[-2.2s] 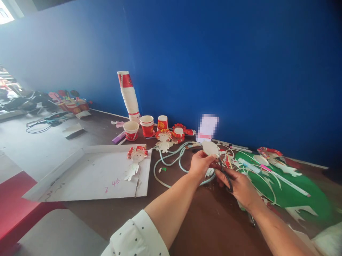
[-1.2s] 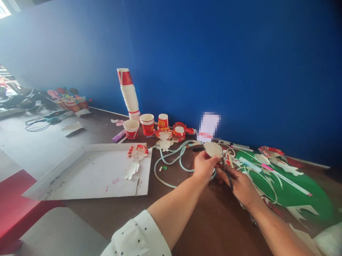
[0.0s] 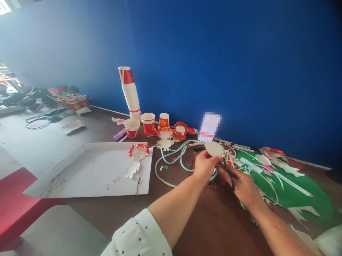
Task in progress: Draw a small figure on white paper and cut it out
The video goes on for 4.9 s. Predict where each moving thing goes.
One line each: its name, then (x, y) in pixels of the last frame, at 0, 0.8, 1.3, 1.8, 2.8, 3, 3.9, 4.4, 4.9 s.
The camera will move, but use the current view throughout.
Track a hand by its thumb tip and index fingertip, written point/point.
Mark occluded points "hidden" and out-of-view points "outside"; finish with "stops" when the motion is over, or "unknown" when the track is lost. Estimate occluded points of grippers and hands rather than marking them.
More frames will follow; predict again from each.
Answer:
white paper cutout figure: (214, 150) (215, 149) (215, 148) (217, 147) (218, 147) (218, 147) (212, 143) (218, 149) (226, 157)
black-handled scissors: (226, 168) (226, 167) (226, 166) (226, 166) (226, 167) (226, 167) (224, 170) (246, 162) (250, 162)
left hand: (224, 155)/(219, 153) (225, 152)/(218, 154) (225, 151)/(216, 153) (225, 151)/(216, 153) (222, 152)/(214, 153) (222, 152)/(214, 153) (217, 148)/(210, 150) (223, 154)/(215, 155) (234, 166)/(226, 165)
right hand: (218, 169)/(213, 167) (219, 169)/(214, 168) (220, 168)/(215, 172) (219, 169)/(214, 168) (219, 170)/(214, 166) (219, 169)/(214, 166) (216, 172)/(212, 168) (230, 162)/(232, 155) (236, 160)/(235, 154)

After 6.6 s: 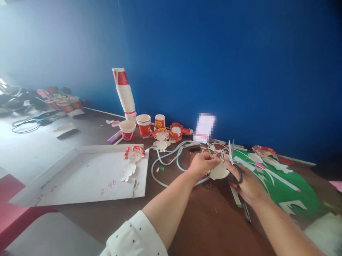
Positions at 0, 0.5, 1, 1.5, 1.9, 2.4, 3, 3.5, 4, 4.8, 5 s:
white paper cutout figure: (219, 170) (214, 160) (214, 161) (215, 162) stops
black-handled scissors: (231, 167) (223, 173) (223, 174) (224, 175) stops
left hand: (224, 159)/(218, 162) (215, 150)/(211, 154) (217, 153)/(211, 155) (217, 152)/(212, 155) (220, 153)/(213, 156) stops

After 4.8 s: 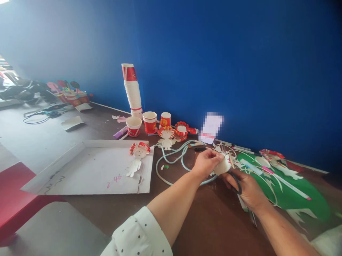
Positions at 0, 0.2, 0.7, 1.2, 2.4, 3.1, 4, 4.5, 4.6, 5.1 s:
white paper cutout figure: (223, 165) (223, 165) (222, 166) (222, 166) (220, 163) (218, 162) (216, 160) (221, 164) (221, 165) (224, 163)
black-handled scissors: (234, 176) (234, 177) (234, 176) (234, 175) (233, 168) (235, 166) (231, 169) (241, 166) (244, 166) (245, 166)
left hand: (227, 155)/(219, 158) (227, 156)/(220, 158) (227, 156)/(220, 159) (227, 156)/(220, 159) (224, 154)/(218, 156) (223, 155)/(216, 155) (223, 156)/(218, 155) (230, 164)/(225, 160) (231, 167)/(226, 161) (228, 158)/(223, 158)
right hand: (220, 173)/(222, 180) (221, 173)/(222, 179) (221, 172)/(225, 182) (221, 173)/(225, 182) (223, 169)/(223, 173) (225, 168)/(223, 164) (222, 171)/(219, 167) unknown

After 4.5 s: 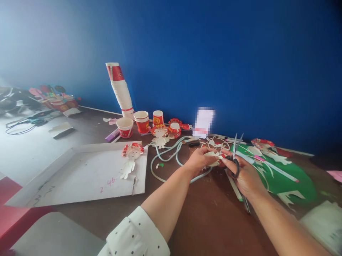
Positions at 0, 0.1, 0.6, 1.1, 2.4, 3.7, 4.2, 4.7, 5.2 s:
white paper cutout figure: (214, 157) (214, 158) (217, 155) (217, 149) (204, 141) stops
black-handled scissors: (233, 157) (235, 157) (237, 156) (239, 157) (218, 166) (217, 165) stops
left hand: (222, 157)/(218, 153) (223, 159)/(219, 154) (219, 150)/(216, 151) (226, 155)/(223, 155) (211, 145)/(209, 147) stops

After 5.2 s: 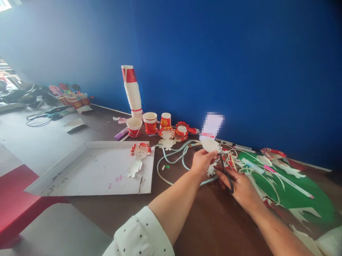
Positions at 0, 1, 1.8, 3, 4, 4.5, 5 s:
left hand: (219, 150)/(217, 153) (223, 154)/(220, 157) (225, 154)/(221, 157) (224, 153)/(221, 157) (226, 156)/(221, 159) stops

